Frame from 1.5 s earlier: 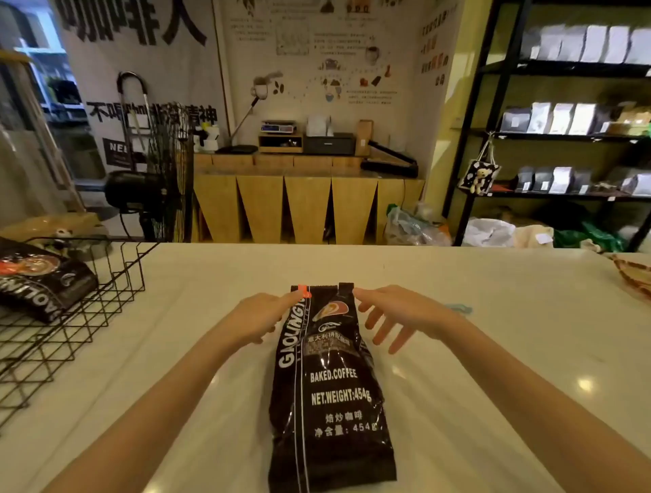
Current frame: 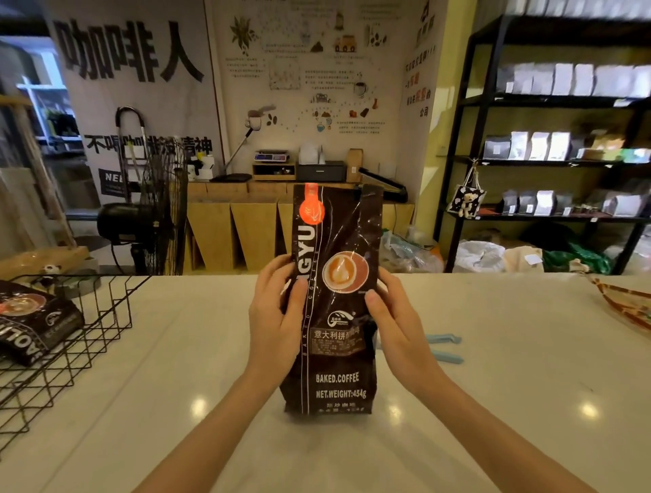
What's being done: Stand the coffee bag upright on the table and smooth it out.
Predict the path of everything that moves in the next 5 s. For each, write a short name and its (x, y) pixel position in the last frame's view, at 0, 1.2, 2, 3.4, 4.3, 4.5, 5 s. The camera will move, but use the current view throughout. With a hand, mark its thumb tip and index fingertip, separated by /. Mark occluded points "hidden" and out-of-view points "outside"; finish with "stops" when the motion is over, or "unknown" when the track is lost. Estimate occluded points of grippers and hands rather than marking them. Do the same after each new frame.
left hand: (304, 278)/(305, 256) (304, 275)/(307, 270) (297, 225)/(305, 236) (398, 199)/(378, 202) (407, 192)/(387, 204) (398, 192)/(375, 203) (394, 196)/(372, 163)
right hand: (362, 290)/(360, 263) (357, 295)/(360, 275) (367, 253)/(366, 244) (324, 370)/(338, 321) (360, 366)/(351, 336) (348, 357)/(364, 303) (347, 352)/(352, 315)

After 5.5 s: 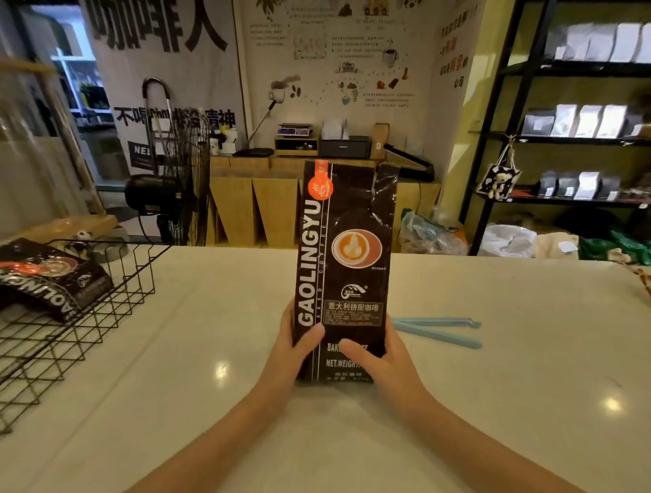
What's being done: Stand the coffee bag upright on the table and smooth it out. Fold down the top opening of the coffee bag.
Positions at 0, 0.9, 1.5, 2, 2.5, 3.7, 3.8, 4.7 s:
dark brown coffee bag: (343, 276) (342, 282) (347, 283) (343, 286) (349, 289) (350, 304) stops
left hand: (338, 330)/(316, 297) (336, 247)/(329, 228) (345, 236)/(342, 224) (337, 214)/(341, 220) (319, 201)/(330, 172) (340, 228)/(345, 216) (340, 231)/(344, 215) (362, 224)/(360, 218)
right hand: (336, 343)/(351, 301) (364, 247)/(359, 235) (367, 232)/(362, 225) (376, 213)/(361, 229) (385, 221)/(377, 187) (378, 232)/(372, 225) (379, 230)/(373, 224) (381, 225)/(372, 225)

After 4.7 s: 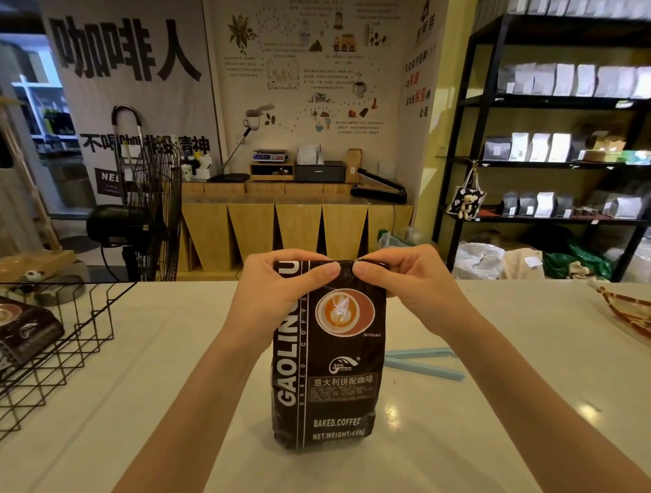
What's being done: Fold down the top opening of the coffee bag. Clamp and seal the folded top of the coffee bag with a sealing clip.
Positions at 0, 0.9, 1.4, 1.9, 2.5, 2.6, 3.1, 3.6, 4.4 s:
light blue sealing clip: (418, 362) (418, 362) (418, 362) (418, 362) (413, 311) (415, 268) (317, 251) (323, 253) (291, 261)
left hand: (336, 268)/(334, 260) (328, 265)/(333, 269) (309, 256)/(328, 269) (307, 253)/(325, 265) (308, 253)/(325, 260) (307, 252)/(325, 260) (280, 244)/(306, 257) (269, 244)/(298, 251) (291, 262)/(299, 267)
right hand: (356, 266)/(347, 267) (355, 274)/(347, 278) (355, 268)/(347, 275) (422, 381)/(411, 338) (423, 322)/(420, 321) (424, 278)/(418, 281) (352, 258)/(348, 251) (352, 269)/(343, 248) (340, 278)/(323, 257)

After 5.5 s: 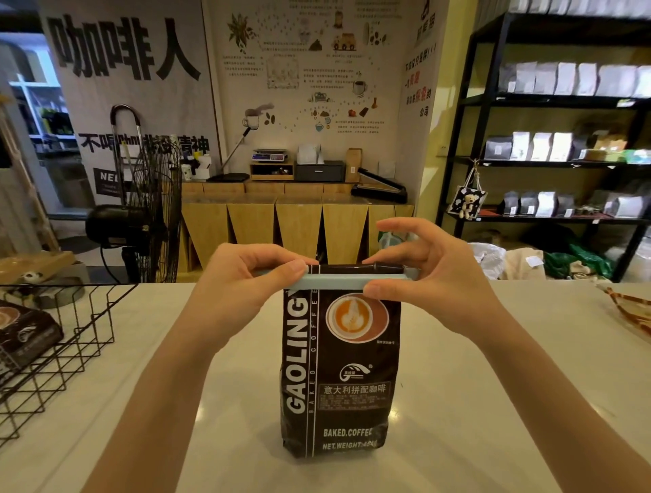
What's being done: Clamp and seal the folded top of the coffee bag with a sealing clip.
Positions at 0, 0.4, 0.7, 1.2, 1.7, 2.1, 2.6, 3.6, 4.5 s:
left hand: (304, 260)/(318, 263) (302, 258)/(316, 264) (423, 268)/(425, 258) (408, 264)/(407, 262) (407, 263)/(402, 267) (405, 267)/(409, 268) (401, 286)/(417, 258) (396, 278)/(405, 253) (400, 284)/(413, 258)
right hand: (371, 290)/(371, 225) (382, 295)/(392, 237) (379, 297)/(400, 224) (374, 293)/(409, 219) (392, 301)/(386, 245) (398, 292)/(388, 273) (403, 287)/(393, 271) (395, 274)/(392, 261) (399, 284)/(416, 295)

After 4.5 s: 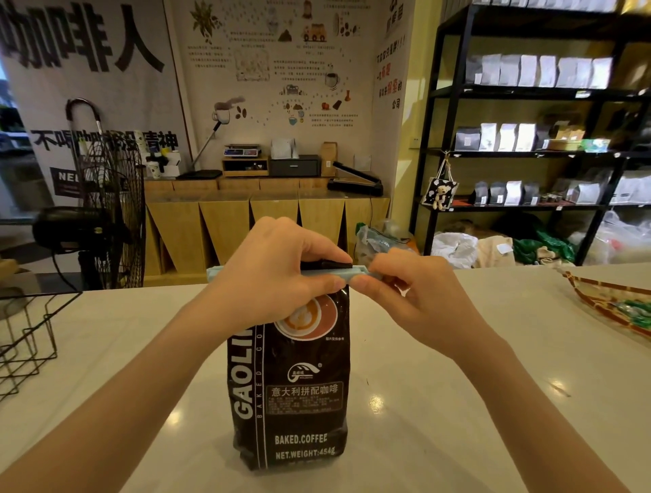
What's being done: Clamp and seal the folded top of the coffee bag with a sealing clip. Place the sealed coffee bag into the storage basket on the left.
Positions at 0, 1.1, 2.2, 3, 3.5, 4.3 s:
dark brown coffee bag: (290, 372) (289, 373) (291, 356) outside outside outside
light blue sealing clip: (295, 274) (291, 278) (295, 266) outside outside outside
left hand: (349, 280)/(363, 252) (352, 279)/(356, 250) (276, 452)/(268, 352) outside outside outside
right hand: (348, 280)/(367, 291) (343, 275)/(360, 301) (325, 418)/(312, 361) outside outside outside

